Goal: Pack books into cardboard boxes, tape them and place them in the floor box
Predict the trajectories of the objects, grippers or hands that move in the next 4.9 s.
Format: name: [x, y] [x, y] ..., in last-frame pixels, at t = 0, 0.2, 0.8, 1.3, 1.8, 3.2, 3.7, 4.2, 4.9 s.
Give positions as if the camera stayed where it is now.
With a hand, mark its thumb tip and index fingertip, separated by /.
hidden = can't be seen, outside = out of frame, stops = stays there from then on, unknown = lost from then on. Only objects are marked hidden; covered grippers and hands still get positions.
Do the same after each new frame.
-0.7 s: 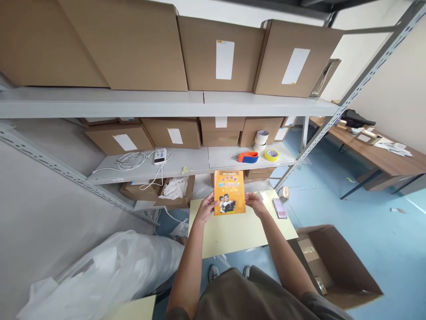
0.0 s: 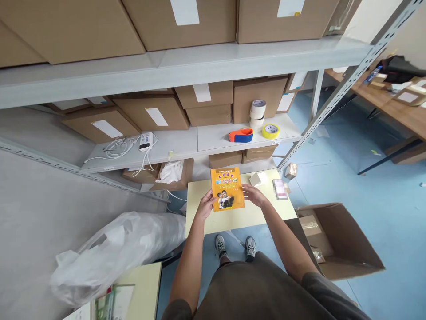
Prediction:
orange book: [228, 188] [228, 189] [229, 197] [198, 198] stops
orange and blue tape dispenser: [241, 136] [241, 136] [241, 136] [241, 136] [241, 136] [232, 154] [249, 196] [258, 200] [269, 206]
right hand: [243, 189]/[241, 186] [241, 194]/[241, 188] [236, 200]/[236, 198] [203, 201]/[204, 199] [224, 190]/[225, 186] [238, 160]/[235, 157] [254, 201]/[250, 197] unknown

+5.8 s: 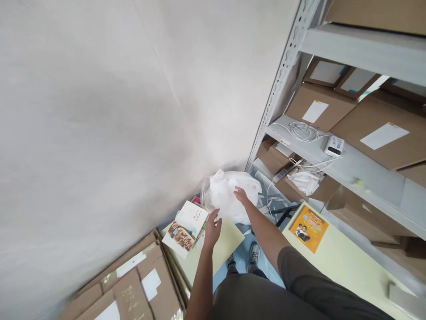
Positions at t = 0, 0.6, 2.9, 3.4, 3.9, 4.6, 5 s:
white foam wrapping sheet: hidden [246, 182] [253, 181] [297, 215] [398, 291] [350, 280] [332, 260]
left hand: [220, 217]/[219, 209] [224, 203]/[222, 196] [233, 199]/[234, 193] [268, 213]/[264, 216] [351, 269]/[336, 264] [328, 248]/[320, 238] [319, 246]/[321, 244]

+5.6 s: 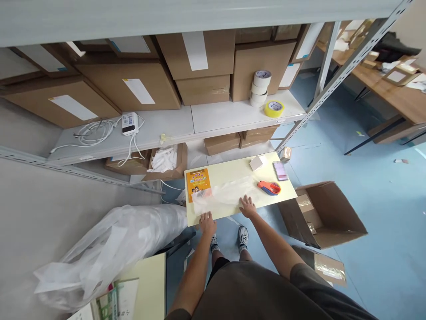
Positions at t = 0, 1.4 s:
left hand: [213, 221]/[210, 212] [185, 197]/[184, 194]
right hand: [240, 208]/[240, 198] [202, 191]/[201, 185]

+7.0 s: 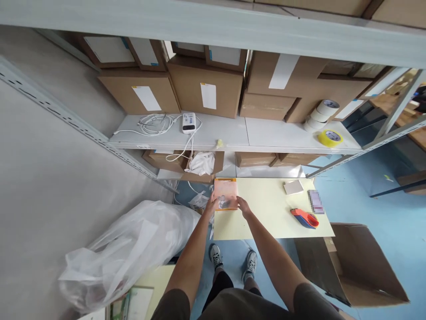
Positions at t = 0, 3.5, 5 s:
orange book: [225, 194] outside hidden
white foam wrapping sheet: [225, 196] outside hidden
small cardboard box with white labels: hidden outside [251, 197]
right hand: [236, 197]/[235, 197] outside [292, 207]/[290, 202]

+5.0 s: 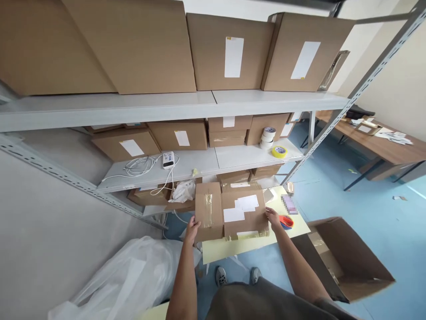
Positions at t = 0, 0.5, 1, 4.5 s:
small cardboard box with white labels: [231, 212] [235, 217] [244, 210] [249, 206]
left hand: [202, 219]/[199, 214] [209, 223]/[205, 214] [219, 225]/[211, 218] [234, 206]/[223, 198]
right hand: [265, 212]/[264, 208] [259, 223]/[258, 217] [272, 204]/[270, 197] unknown

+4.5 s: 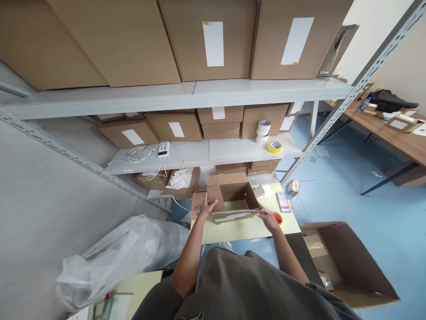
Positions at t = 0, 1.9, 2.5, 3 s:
left hand: [216, 198]/[209, 190] [214, 190]/[217, 188] [220, 200]/[220, 195] unknown

